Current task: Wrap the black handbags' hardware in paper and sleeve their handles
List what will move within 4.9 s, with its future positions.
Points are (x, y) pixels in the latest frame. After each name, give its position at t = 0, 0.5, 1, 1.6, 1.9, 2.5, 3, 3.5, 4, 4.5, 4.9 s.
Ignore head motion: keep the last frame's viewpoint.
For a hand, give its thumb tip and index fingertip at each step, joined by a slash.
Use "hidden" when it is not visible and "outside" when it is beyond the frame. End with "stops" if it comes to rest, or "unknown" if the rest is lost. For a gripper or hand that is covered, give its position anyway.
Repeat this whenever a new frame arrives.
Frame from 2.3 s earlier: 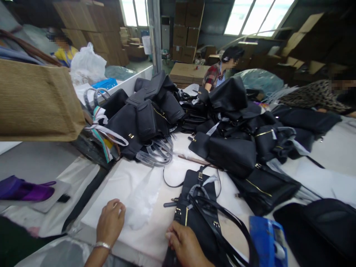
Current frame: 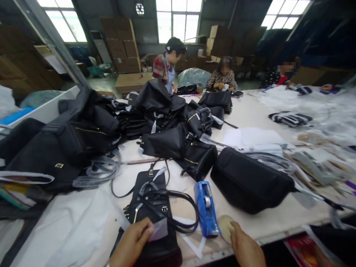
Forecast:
black backpack with gold zipper and buckles: (150, 215) (150, 215) (150, 215) (150, 215) (150, 215) (148, 215) (142, 215) stops
clear plastic handle sleeve: (139, 226) (129, 244) (109, 257) (110, 236) (112, 231) (104, 227) (102, 230) (99, 229) (99, 231) (100, 231) (106, 231)
left hand: (155, 226)/(152, 238) (123, 250)/(122, 256) outside/(102, 247) (122, 222)/(121, 223) (124, 215)/(123, 217) (117, 214)/(114, 220) (113, 217)/(112, 221) (110, 218)/(110, 222) (109, 222)/(111, 223) (109, 223)/(110, 224) (115, 222)/(116, 225)
right hand: (234, 233)/(229, 226) (140, 245)/(141, 251) (127, 245)/(127, 254) (125, 216)/(132, 225) (127, 210)/(132, 219) (152, 200)/(149, 199) (144, 210)/(139, 211) (145, 212)/(138, 211) (148, 213)/(137, 210) (147, 218)/(138, 215) (141, 218)/(135, 222)

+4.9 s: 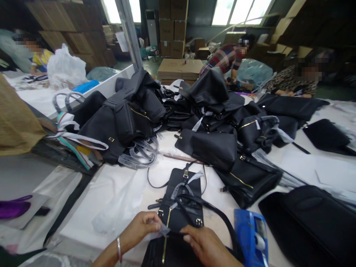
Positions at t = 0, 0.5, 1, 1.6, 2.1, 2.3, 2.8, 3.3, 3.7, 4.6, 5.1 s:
black backpack with gold zipper and buckles: (180, 221) (181, 219) (181, 222) (185, 223) (192, 226) (192, 229) (190, 233) (186, 215) (179, 220) (180, 215) (180, 212)
clear plastic handle sleeve: (152, 233) (157, 236) (162, 235) (168, 252) (167, 219) (167, 223) (163, 238) (153, 229) (172, 176) (177, 178) (177, 178)
left hand: (162, 227)/(162, 229) (167, 230)/(164, 236) (164, 243)/(162, 240) (178, 260)/(179, 265) outside/(208, 265) (214, 262)/(208, 265) outside (192, 253)/(190, 257) (189, 174)/(187, 174) (104, 211)/(101, 211) (99, 210)/(97, 207)
right hand: (190, 238)/(182, 237) (179, 250)/(169, 235) (192, 253)/(191, 261) outside/(192, 257) outside outside outside/(211, 242) (194, 255)/(194, 261) (191, 208)/(190, 206) unknown

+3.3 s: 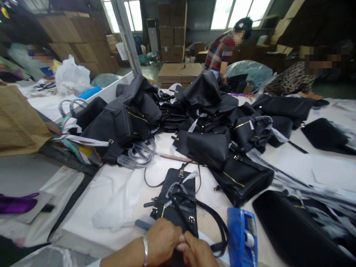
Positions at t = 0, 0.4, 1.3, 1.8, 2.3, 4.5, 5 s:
black backpack with gold zipper and buckles: (177, 211) (168, 214) (172, 211) stops
clear plastic handle sleeve: (146, 224) (167, 176) (173, 177) stops
clear plastic handle sleeve: hidden hidden hidden hidden hidden (164, 228) (180, 238)
left hand: (178, 243)/(176, 247) (181, 172)/(180, 173) (102, 207)/(100, 208) (98, 207)/(96, 204) (97, 210)/(96, 214) (163, 225)/(158, 232) (178, 232)/(172, 240)
right hand: (180, 246)/(180, 251) (180, 203)/(181, 202) unknown

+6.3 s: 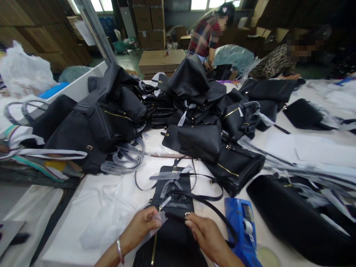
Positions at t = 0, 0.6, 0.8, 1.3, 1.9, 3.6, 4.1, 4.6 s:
black backpack with gold zipper and buckles: (171, 219) (172, 222) (173, 220) (173, 212) (172, 207) (163, 201) (162, 225) (162, 225)
clear plastic handle sleeve: (151, 226) (153, 230) (156, 229) (162, 233) (156, 213) (165, 235) outside outside
left hand: (161, 223)/(158, 223) (162, 230)/(159, 231) (164, 229)/(163, 234) (169, 223)/(165, 242) (168, 206)/(164, 219) (169, 231)/(172, 216) unknown
right hand: (189, 223)/(190, 232) (189, 232)/(190, 241) (187, 228)/(185, 232) (171, 238)/(167, 214) (179, 213)/(178, 213) unknown

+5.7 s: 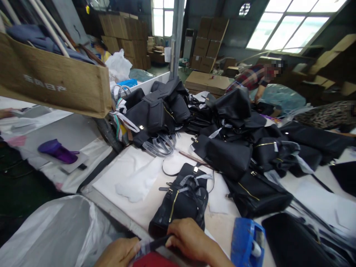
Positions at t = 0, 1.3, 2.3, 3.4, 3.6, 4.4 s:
black backpack with gold zipper and buckles: (184, 202) (185, 199) (180, 215) (175, 215) (174, 214) (177, 206)
clear plastic handle sleeve: (144, 247) (157, 210) (156, 216) (170, 200) (173, 198) (176, 194)
left hand: (146, 241)/(139, 265) (159, 201)/(151, 220) (158, 212)/(153, 225) (171, 196)/(167, 207) (173, 197)/(169, 203) (174, 194)/(172, 198)
right hand: (170, 244)/(170, 243) (173, 207)/(173, 206) (170, 212)/(168, 211) (178, 202)/(176, 200) (175, 201)/(175, 201) (185, 193)/(184, 192)

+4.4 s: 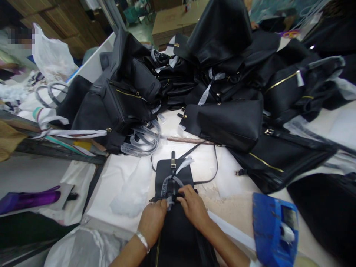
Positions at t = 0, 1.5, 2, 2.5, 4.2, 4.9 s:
clear plastic handle sleeve: (169, 202) (145, 235) (153, 230) (151, 236) (152, 235) (154, 225)
right hand: (178, 199)/(177, 197) (168, 209)/(165, 207) (171, 204)/(167, 205) (171, 209)/(167, 207) (161, 214)/(161, 214) (184, 202)/(182, 192)

